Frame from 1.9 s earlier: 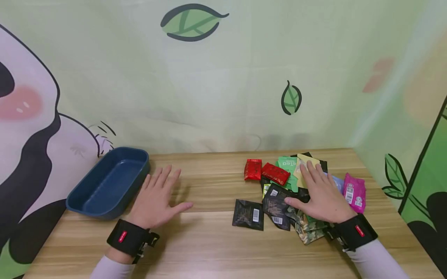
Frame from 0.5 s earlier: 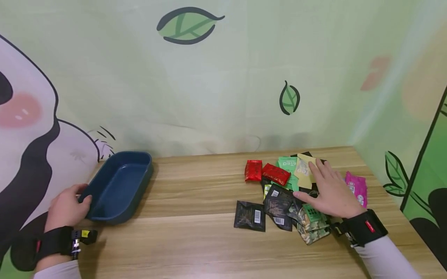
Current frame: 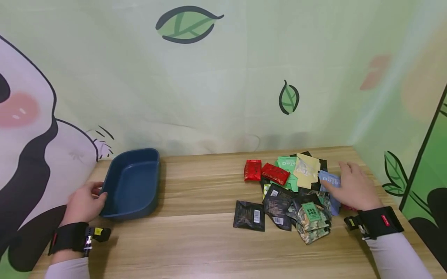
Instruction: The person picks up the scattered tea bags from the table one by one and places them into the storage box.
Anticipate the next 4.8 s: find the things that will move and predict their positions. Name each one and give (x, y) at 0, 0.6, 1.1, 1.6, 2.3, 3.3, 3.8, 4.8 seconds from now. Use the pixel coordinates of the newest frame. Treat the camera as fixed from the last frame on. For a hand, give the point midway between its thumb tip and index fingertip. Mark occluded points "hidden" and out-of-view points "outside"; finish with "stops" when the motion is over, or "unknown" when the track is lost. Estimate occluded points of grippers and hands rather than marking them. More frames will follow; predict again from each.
dark blue storage box: (131, 184) (170, 184) (198, 195) (217, 217) (224, 218) stops
magenta tea packet: (349, 207) (352, 192) (351, 190) (317, 178) (237, 195) (218, 220) stops
left hand: (113, 185) (148, 184) (173, 197) (187, 217) (198, 201) stops
right hand: (320, 169) (339, 179) (340, 181) (305, 168) (229, 184) (209, 192) (228, 181) (261, 169)

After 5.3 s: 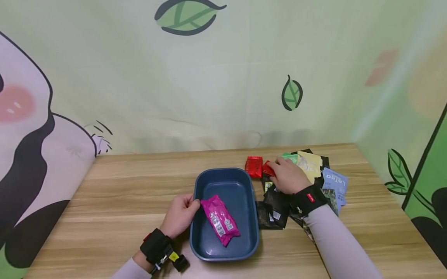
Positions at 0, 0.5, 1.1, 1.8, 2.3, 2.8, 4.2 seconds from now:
red tea packet: (269, 168) (271, 162) (243, 170) (218, 197) (218, 202) (223, 194) (223, 194)
right hand: (263, 168) (266, 162) (240, 170) (217, 196) (214, 201) (217, 194) (242, 168)

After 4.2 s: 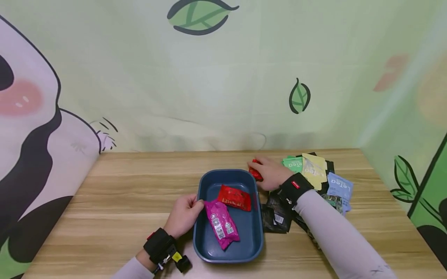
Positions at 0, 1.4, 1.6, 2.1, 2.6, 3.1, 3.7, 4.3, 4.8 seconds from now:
red tea packet: (256, 170) (249, 194) (244, 207) (239, 218) (244, 221) stops
yellow LeTea sachet: (314, 170) (314, 170) (314, 170) (314, 170) (314, 170) (314, 170) (314, 170) (309, 165) (309, 162)
right hand: (246, 170) (240, 193) (233, 206) (229, 217) (230, 213) (260, 178) (293, 163) (295, 168) (297, 171)

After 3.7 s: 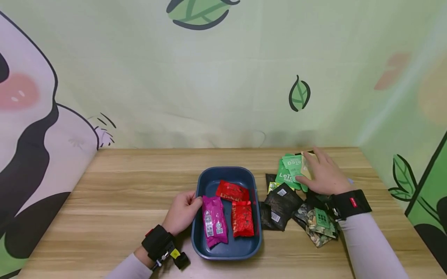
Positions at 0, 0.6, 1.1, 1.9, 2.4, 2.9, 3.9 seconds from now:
yellow LeTea sachet: (307, 166) (308, 163) (308, 160) (301, 155) (268, 161) (235, 186) (221, 196)
right hand: (292, 162) (294, 166) (296, 169) (296, 158) (267, 166) (234, 191) (240, 184)

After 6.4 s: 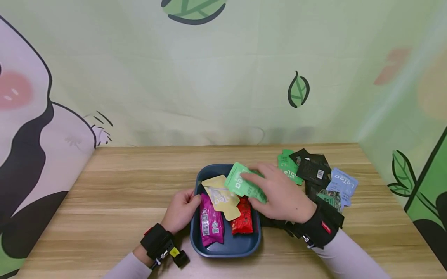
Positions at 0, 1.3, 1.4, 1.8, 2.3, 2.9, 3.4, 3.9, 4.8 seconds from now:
green LeTea sachet: (244, 182) (224, 231) stops
right hand: (241, 183) (215, 229) (217, 226) (231, 201) (264, 166) (312, 159) (324, 167) (323, 170) (324, 177)

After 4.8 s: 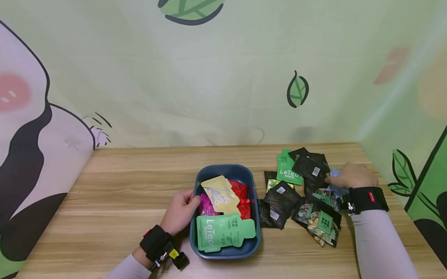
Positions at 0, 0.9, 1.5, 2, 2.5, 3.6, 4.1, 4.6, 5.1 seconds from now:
light blue LeTea sachet: (337, 183) (336, 183) (334, 178) hidden hidden (277, 148) (224, 197) (222, 213) (222, 213)
right hand: (324, 177) (323, 169) (323, 174) (324, 173) (321, 176) (276, 154) (221, 204) (234, 184) (267, 161)

